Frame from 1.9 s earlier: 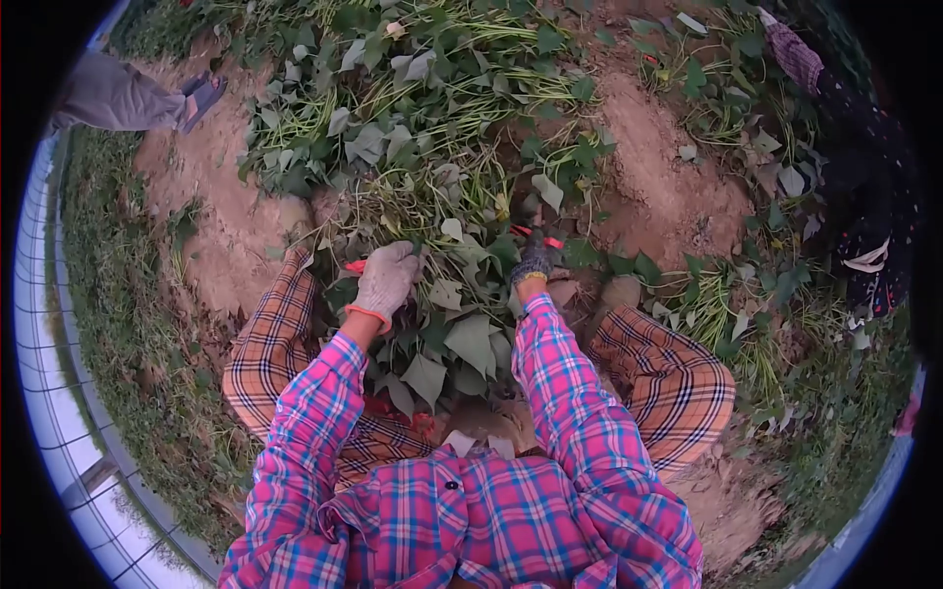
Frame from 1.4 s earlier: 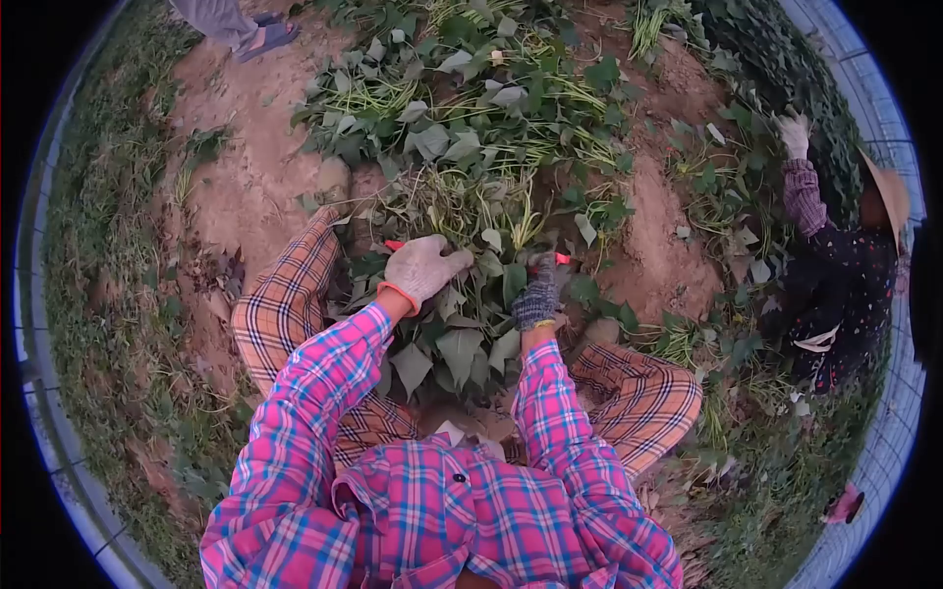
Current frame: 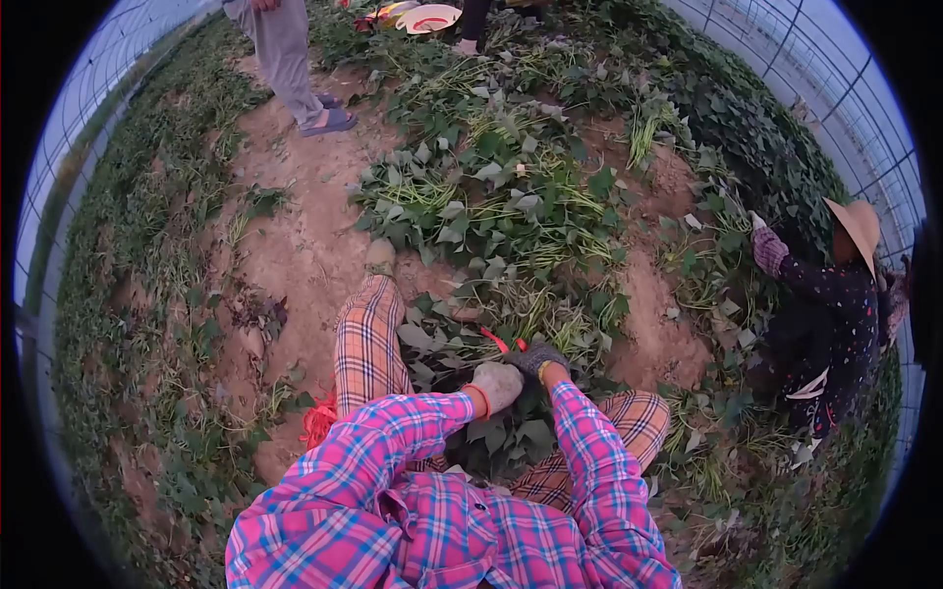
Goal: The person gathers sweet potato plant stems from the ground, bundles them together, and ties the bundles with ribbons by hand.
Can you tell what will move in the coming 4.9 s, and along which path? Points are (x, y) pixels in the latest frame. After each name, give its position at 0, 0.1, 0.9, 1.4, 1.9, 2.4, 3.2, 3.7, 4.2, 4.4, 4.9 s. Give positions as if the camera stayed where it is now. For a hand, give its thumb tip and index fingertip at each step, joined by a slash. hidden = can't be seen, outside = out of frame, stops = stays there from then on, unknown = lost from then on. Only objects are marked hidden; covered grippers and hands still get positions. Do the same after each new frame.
red ribbon: (495, 340) (495, 341) (502, 342) (503, 340) (501, 345) (487, 332) (471, 298) (432, 299) stops
bunch of green leafy stems: (413, 199) (413, 199) (413, 199) (413, 199) (413, 199) (413, 199) (413, 199) (413, 199) (413, 199) (408, 193) (391, 177)
left hand: (507, 381)/(507, 382) (508, 387)/(506, 387) (374, 441)/(348, 437) (375, 499)/(364, 486) (502, 368)/(510, 357) (512, 356)/(510, 347) (477, 312)/(483, 317) (420, 227)/(411, 226) (444, 209)/(433, 181) (438, 201)/(433, 179) (395, 166)/(392, 163)
right hand: (505, 358)/(528, 352) (503, 357)/(527, 354) (516, 365)/(524, 360) (514, 365)/(523, 359) (524, 369)/(531, 371) (522, 357)/(523, 367) (520, 341)/(519, 328) (510, 333)/(514, 324) (514, 349)/(515, 340) (512, 345)/(514, 342) (510, 332)/(512, 332)

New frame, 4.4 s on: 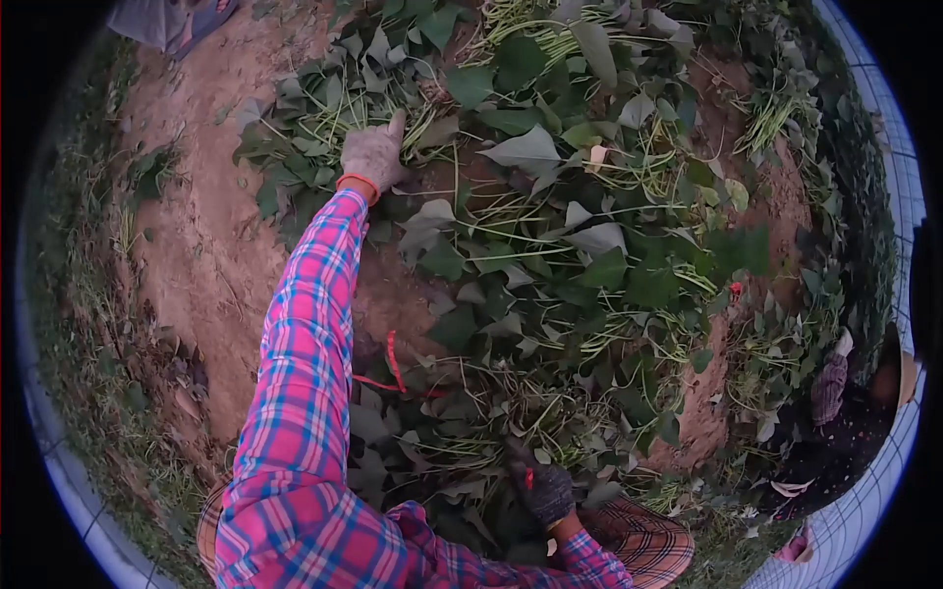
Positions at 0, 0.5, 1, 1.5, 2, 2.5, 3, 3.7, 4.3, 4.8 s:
large bundle of sweet potato stems: (483, 446) (483, 446) (483, 446) (483, 446) (507, 470) (493, 461) (508, 432) (508, 430) (484, 437) (458, 434)
bunch of green leafy stems: (354, 130) (311, 122) (94, 325) (456, 583) (513, 475) hidden hidden hidden hidden hidden
small bunch of stems with grey-green leaves: (548, 24) (548, 24) (548, 24) (548, 24) (548, 24) (548, 24) (548, 24) (576, 5) outside (497, 564)
left hand: (406, 163)/(398, 116) (298, 130)/(294, 115) unknown
right hand: (514, 472)/(517, 458) (515, 465)/(516, 448) (523, 476)/(520, 447) (528, 476)/(533, 449) (550, 518)/(545, 497) (546, 480)/(547, 459) (535, 452)/(535, 435) (535, 441)/(535, 421) (541, 439)/(543, 418) (518, 403)/(515, 386)

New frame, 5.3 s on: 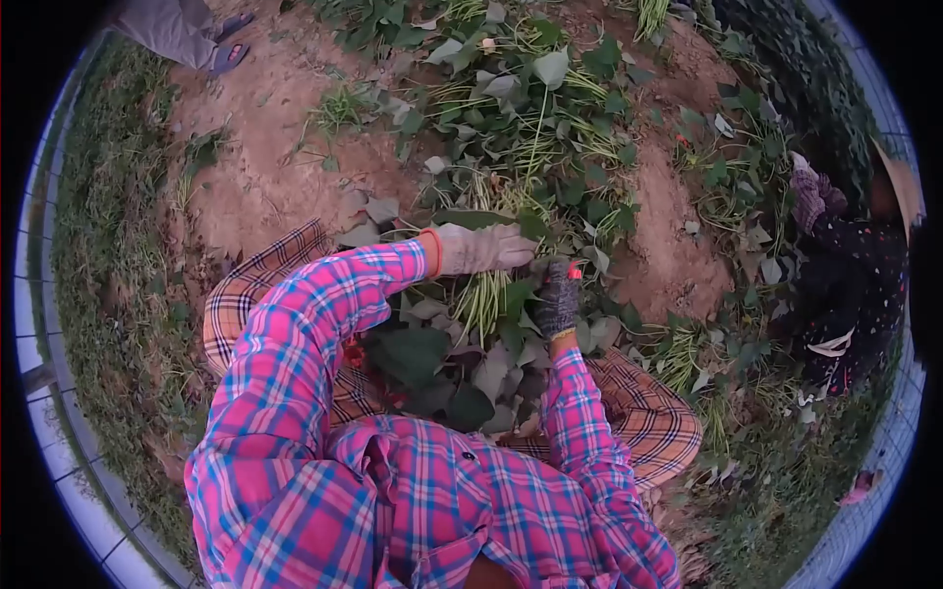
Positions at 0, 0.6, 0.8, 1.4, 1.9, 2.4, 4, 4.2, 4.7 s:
red ribbon: (388, 216) (388, 216) (388, 216) (388, 216) (381, 224) (373, 224) (497, 287) (505, 290) (528, 297)
large bundle of sweet potato stems: (486, 294) (479, 299) (468, 298) (469, 294) (467, 285) (466, 280) (502, 316) (507, 315) (527, 310)
small bunch of stems with grey-green leaves: (483, 280) (507, 278) (500, 267) (495, 270) (493, 267) (491, 262) hidden hidden hidden
left hand: (506, 262)/(530, 253) (480, 182)/(491, 176) (438, 246)/(433, 251) (410, 244)/(403, 246) (392, 234)/(381, 236) (372, 229)/(385, 235) (509, 322)/(494, 321) (518, 323)/(497, 322) (525, 320)/(513, 319)
right hand: (534, 279)/(538, 263) (487, 303)/(485, 294) (482, 298)/(478, 290) (476, 299)/(473, 290) (474, 296)/(469, 286) (476, 295)/(473, 285) (530, 304)/(525, 298) (539, 304)/(534, 301) (532, 310)/(529, 310)

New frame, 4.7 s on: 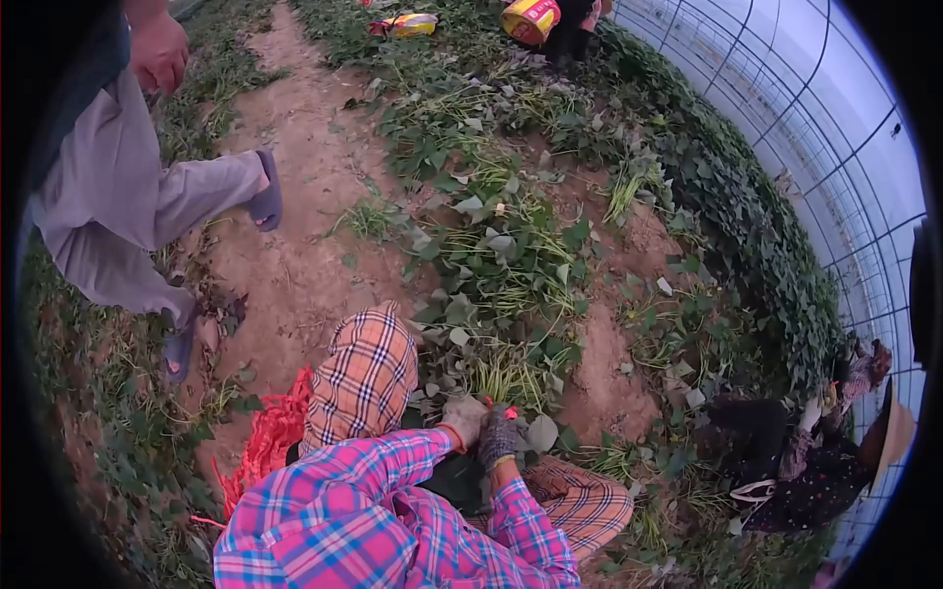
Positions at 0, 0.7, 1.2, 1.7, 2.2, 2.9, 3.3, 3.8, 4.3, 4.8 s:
red ribbon: (491, 403) (490, 395) (482, 411) (479, 417) (481, 399) (473, 426) (476, 421) (474, 427) (473, 412) (472, 396)
large bundle of sweet potato stems: (489, 412) (481, 411) (472, 414) (470, 413) (469, 413) (477, 408) (479, 404) (478, 405) (471, 407) (469, 406)
left hand: (486, 422)/(475, 421) (481, 413)/(473, 412) (479, 409)/(469, 406) (474, 412)/(468, 407) (475, 411)/(465, 411) (469, 409)/(463, 406) (468, 403)/(464, 401) (467, 408)/(466, 405) (464, 412)/(461, 406) (459, 411)/(453, 406)
right hand: (496, 409)/(492, 412) (478, 408)/(489, 410) (500, 417)/(498, 396) (483, 413)/(485, 397) (470, 421)/(477, 414) (483, 411)/(485, 396) (477, 415)/(482, 400) (472, 412)/(473, 400) (459, 417)/(461, 400) (466, 400)/(477, 407)

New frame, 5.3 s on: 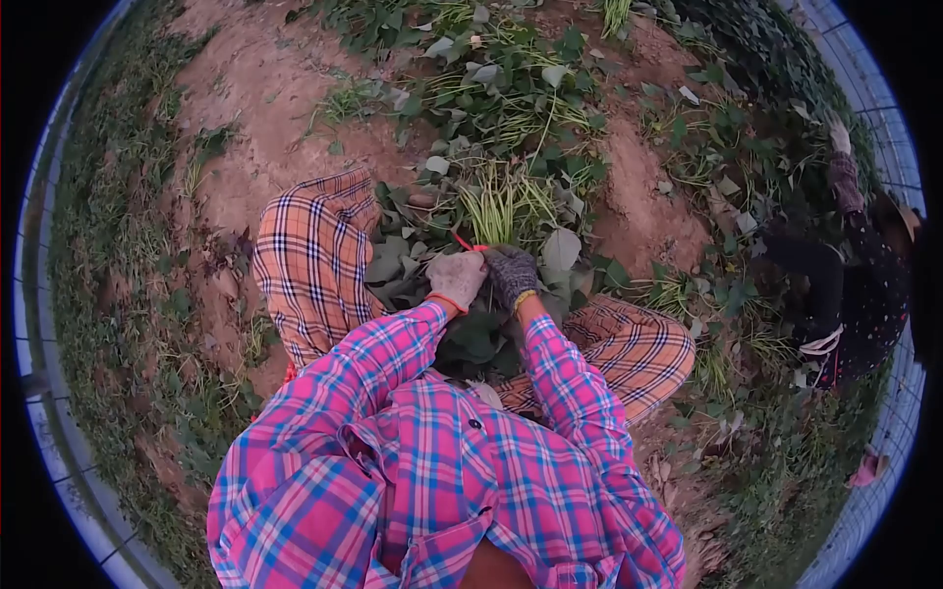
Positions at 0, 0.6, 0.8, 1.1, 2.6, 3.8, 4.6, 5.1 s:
large bundle of sweet potato stems: (486, 262) (489, 265) (489, 264) (489, 262) (497, 252) (467, 221) (470, 224) (465, 216)
left hand: (481, 267)/(472, 268) (479, 267)/(472, 267) (478, 265)/(473, 264) (487, 260)/(473, 263) (494, 210)/(488, 224) (441, 201)/(434, 190) (475, 187)/(476, 203) (413, 160)/(426, 165)
right hand: (487, 251)/(488, 252) (488, 251)/(486, 254) (488, 247)/(488, 256) (502, 238)/(498, 250) (509, 248)/(504, 252) (444, 195)/(448, 192) (474, 217)/(479, 209) (458, 185)/(459, 199)

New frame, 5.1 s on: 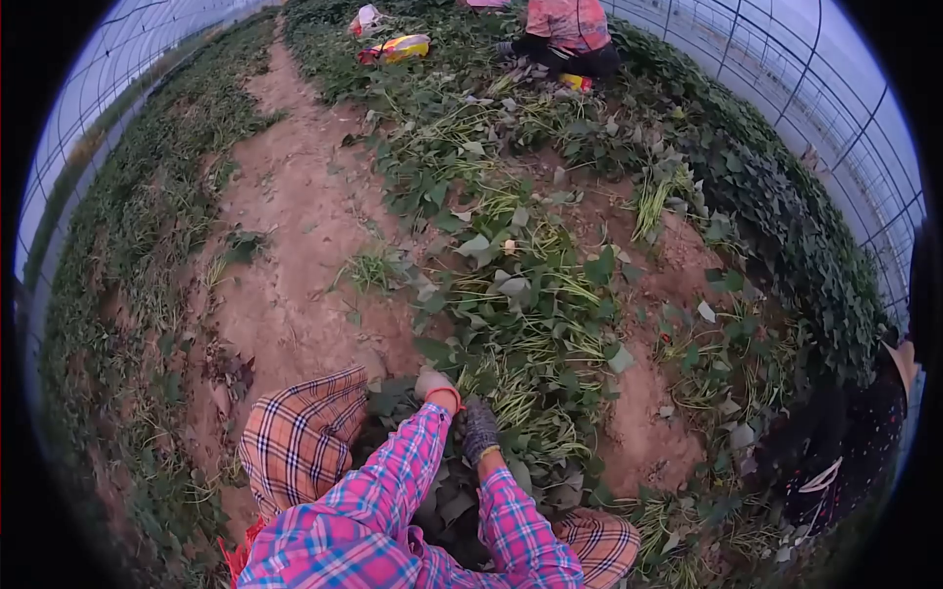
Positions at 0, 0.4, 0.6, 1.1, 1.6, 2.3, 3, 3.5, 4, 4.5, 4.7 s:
large bundle of sweet potato stems: (464, 430) (459, 416) (459, 429) (470, 441) (462, 454) (471, 455) (478, 453) (487, 453) stops
left hand: (425, 361)/(437, 369) (422, 352)/(432, 360) (427, 363)/(438, 372) (438, 378)/(448, 390) (512, 437)/(493, 450) (475, 449)/(481, 438) (481, 454)/(486, 442) (486, 454)/(488, 450) (484, 453)/(490, 443) (487, 451)/(492, 443) (486, 459)/(488, 452)
right hand: (464, 401)/(461, 414) (446, 393)/(452, 386) (449, 411)/(451, 398) (462, 447)/(464, 438) (451, 450)/(461, 432) (475, 443)/(481, 433) (478, 454)/(484, 440) (524, 432)/(507, 450) (515, 428)/(502, 442) (505, 428)/(496, 440) (496, 428)/(499, 428)

